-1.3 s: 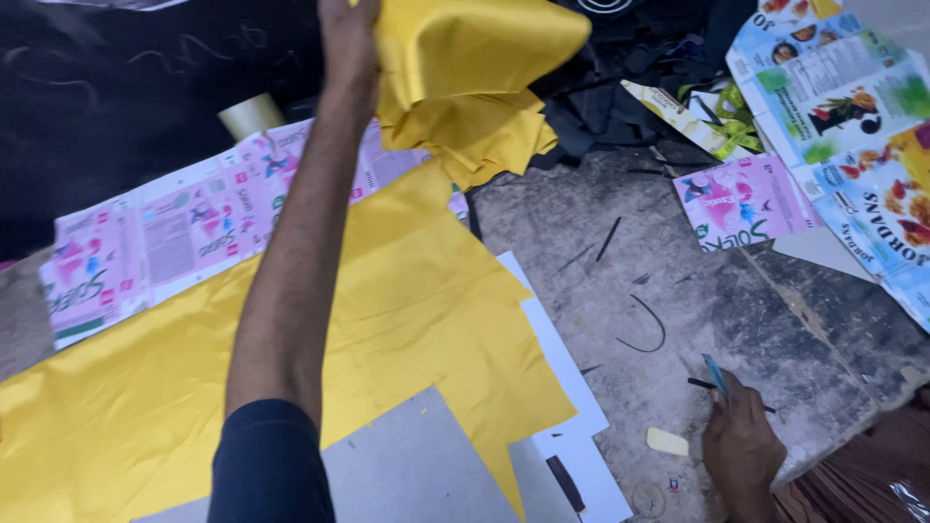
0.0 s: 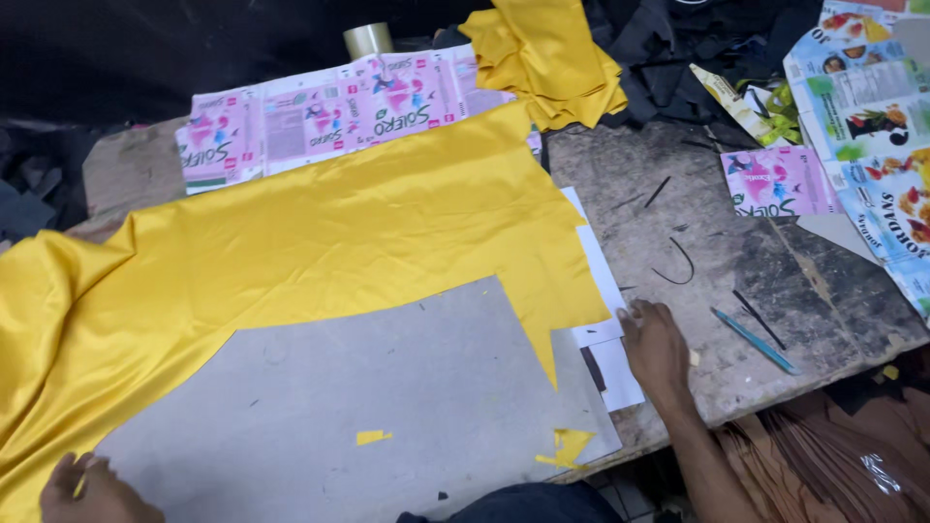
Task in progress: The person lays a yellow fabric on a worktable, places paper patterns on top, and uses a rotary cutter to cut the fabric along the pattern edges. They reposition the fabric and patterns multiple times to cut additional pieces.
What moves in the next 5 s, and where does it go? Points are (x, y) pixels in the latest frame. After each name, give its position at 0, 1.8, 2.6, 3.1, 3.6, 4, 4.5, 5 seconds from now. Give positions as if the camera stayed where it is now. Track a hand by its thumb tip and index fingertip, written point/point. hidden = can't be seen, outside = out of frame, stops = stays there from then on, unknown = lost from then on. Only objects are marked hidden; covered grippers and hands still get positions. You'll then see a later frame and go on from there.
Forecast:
large yellow satin fabric: (276, 261) (117, 301) (208, 365) (205, 367) (255, 358) (330, 332) (200, 367) (200, 367)
blue printed cereal-box pattern: (872, 138) (872, 138) (872, 138) (872, 138) (872, 138) (872, 138) outside outside
left hand: (115, 455)/(93, 447) (91, 388)/(93, 381) outside (292, 419)/(304, 384) (520, 420)/(512, 351) (496, 469)/(505, 358) (500, 446)/(486, 379) (580, 421)/(578, 374)
right hand: (628, 314)/(638, 303) outside (588, 474)/(588, 448) (568, 500)/(603, 462) (545, 494)/(589, 470) (681, 477)/(692, 453) (846, 292)/(866, 260) outside

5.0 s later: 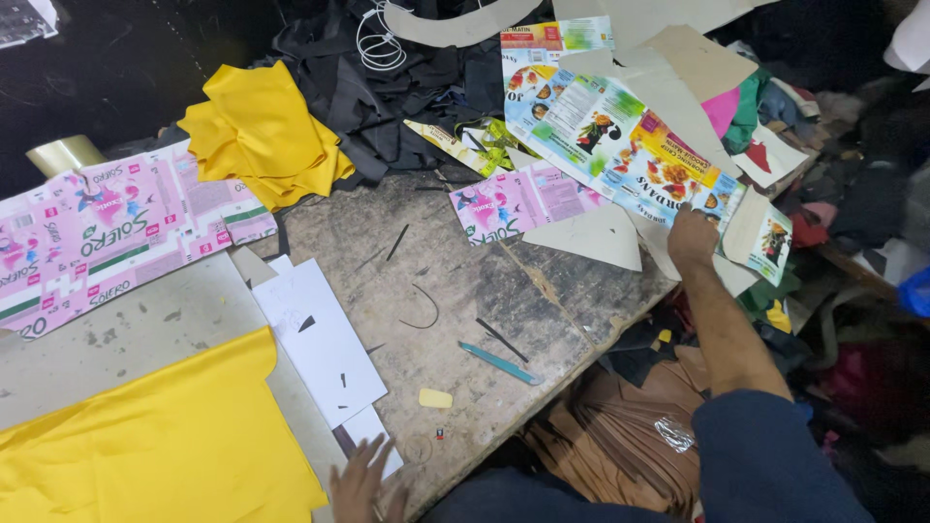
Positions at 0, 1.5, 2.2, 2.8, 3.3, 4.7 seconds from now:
grey cardboard pattern: (593, 237) (484, 200) outside outside (185, 512) outside
small pink printed pattern: (523, 200) (503, 162) (374, 277) stops
blue printed cereal-box pattern: (625, 148) (523, 154) stops
left hand: (403, 487)/(388, 439) (459, 476)/(433, 431) outside/(100, 522) (117, 486)/(103, 468) (124, 487)/(112, 469) (71, 505)/(74, 496)
right hand: (674, 220)/(682, 213) (504, 228)/(492, 224) (336, 455)/(352, 397) (315, 498)/(319, 477) (375, 497)/(368, 480) (340, 517)/(344, 509)

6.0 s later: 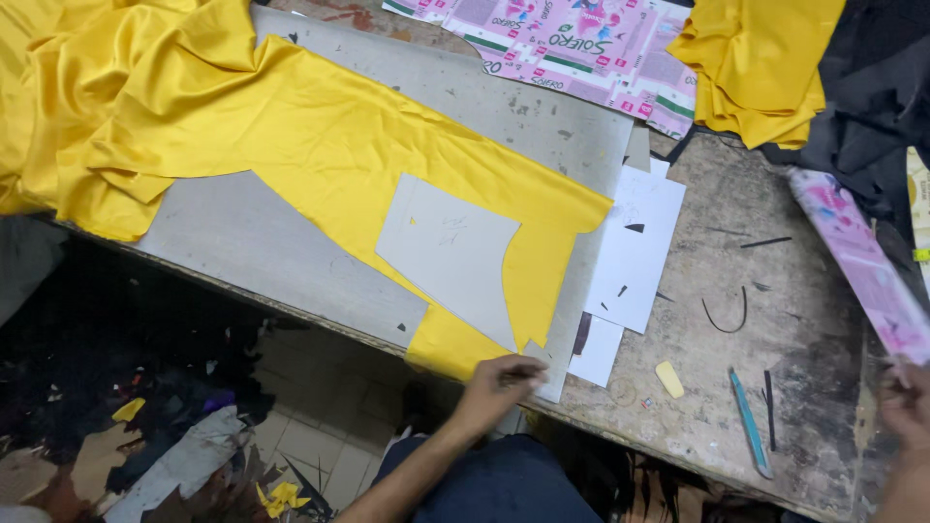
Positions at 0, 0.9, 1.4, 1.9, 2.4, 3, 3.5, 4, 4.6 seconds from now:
small pink printed pattern: (865, 264) (303, 166) (316, 170) (324, 171) (329, 178) (334, 183) (327, 176) stops
left hand: (539, 383)/(543, 366) (275, 154)/(267, 144) (300, 158)/(292, 148) (301, 163)/(294, 152) (294, 157)/(285, 142) (288, 155)/(281, 128) (415, 217)/(433, 183) stops
right hand: (922, 363)/(915, 349) (392, 257)/(417, 231) (393, 252)/(413, 231) (409, 249)/(417, 235) (398, 255)/(417, 234) (446, 252)/(460, 234) (481, 311)/(520, 285) stops

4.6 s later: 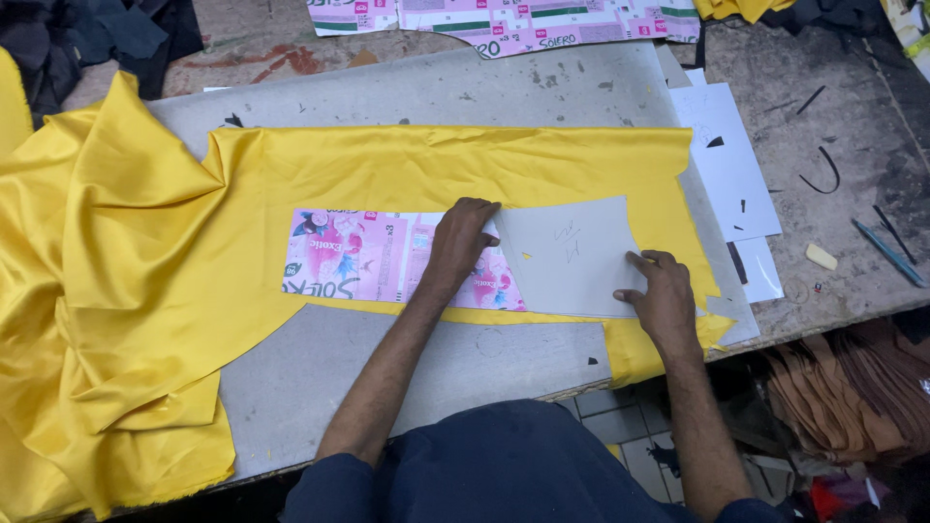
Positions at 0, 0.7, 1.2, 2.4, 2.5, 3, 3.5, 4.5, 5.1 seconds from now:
teal cutter: (888, 253) (888, 253) (888, 253) (859, 225) (833, 239) (700, 257) (617, 231) (497, 224) (518, 220)
grey cardboard pattern: (567, 259) (570, 256) (594, 268) stops
left hand: (492, 240)/(496, 202) (497, 235)/(506, 228) (504, 247)/(510, 227) (482, 273)/(492, 258) (480, 272)/(491, 258) (473, 290)/(466, 276) (508, 314)/(480, 303) (495, 304)/(444, 296) (476, 311)/(448, 299)
right hand: (617, 297)/(631, 256) (614, 297)/(628, 255) (763, 332)/(767, 307) (833, 216)/(833, 194) (803, 228)/(800, 200) (684, 256)/(669, 236) (598, 234)/(589, 216) (476, 240)/(456, 203) (501, 223)/(487, 199)

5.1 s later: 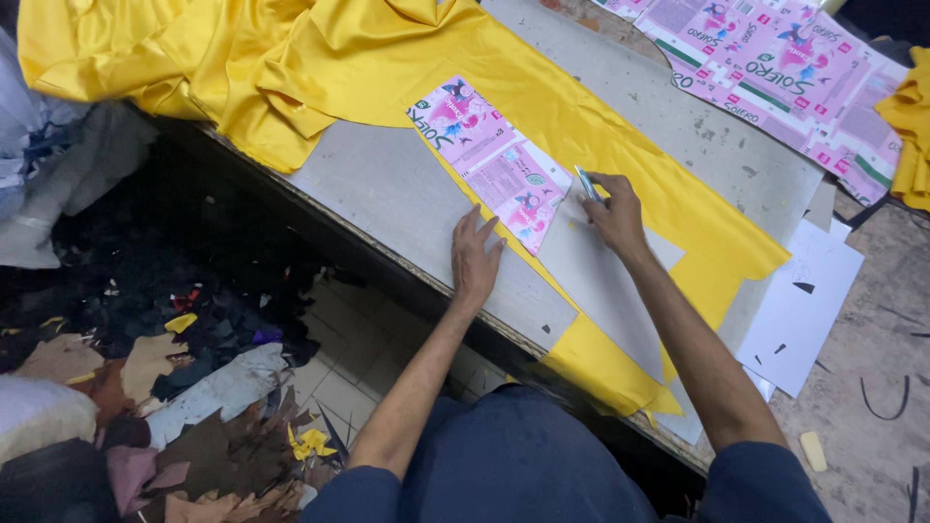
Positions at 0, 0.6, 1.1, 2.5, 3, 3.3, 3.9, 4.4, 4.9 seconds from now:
teal cutter: (589, 186) (606, 204) (605, 203) (547, 261) (577, 294) (665, 383) (607, 433) (578, 321) (451, 149)
yellow fabric offcut: hidden hidden hidden (600, 368) (600, 368) (600, 368) (579, 387) (381, 282) (381, 282)
left hand: (505, 244)/(495, 217) (525, 263)/(515, 228) (525, 263)/(520, 234) (541, 222)/(548, 204) (534, 245)/(552, 200) (532, 244)/(546, 201) (532, 242)/(539, 211) (528, 218)/(543, 214) (438, 113)/(458, 116)
right hand: (578, 198)/(584, 176) (596, 212)/(606, 192) (594, 211)/(603, 191) (543, 270)/(533, 251) (568, 298)/(562, 285) (679, 395)/(644, 362) (628, 426)/(615, 406) (581, 334)/(576, 311) (459, 168)/(452, 151)

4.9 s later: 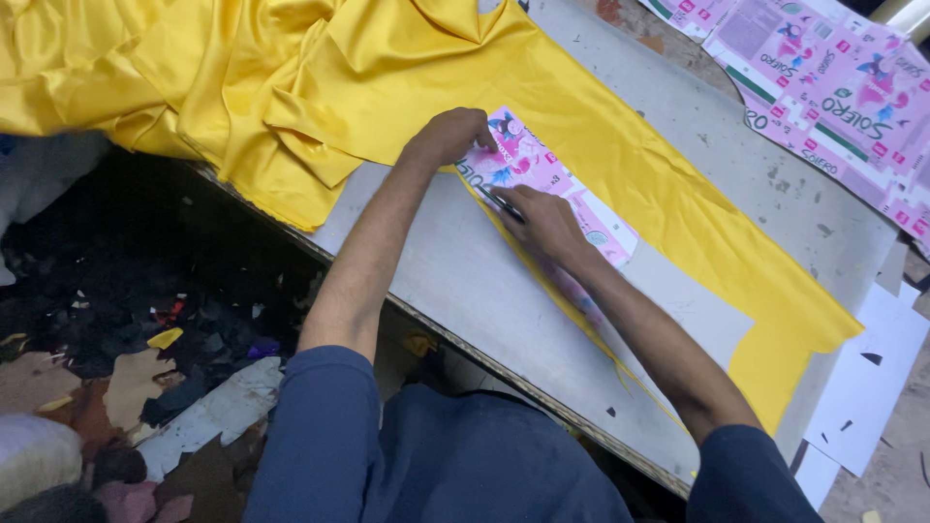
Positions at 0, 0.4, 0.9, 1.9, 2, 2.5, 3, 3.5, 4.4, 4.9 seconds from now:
teal cutter: (503, 203) (473, 176) (556, 273) (588, 306) (616, 340) (596, 352) (755, 373) (731, 339) (696, 389) (718, 487)
left hand: (472, 140)/(495, 145) (480, 150)/(491, 147) (488, 156)/(482, 138) (544, 266)/(566, 254) (538, 268)/(566, 255) (547, 249)/(566, 252) (654, 343)/(681, 314) (705, 315)/(731, 305) (686, 315)/(740, 304) (684, 306)/(736, 296)
right hand: (503, 214)/(494, 193) (478, 192)/(470, 172) (555, 284)/(545, 266) (587, 317)/(576, 296) (615, 351)/(602, 327) (602, 377)/(597, 358) (743, 384)/(763, 364) (720, 347)/(743, 333) (691, 413)/(702, 385) (727, 522)/(728, 477)

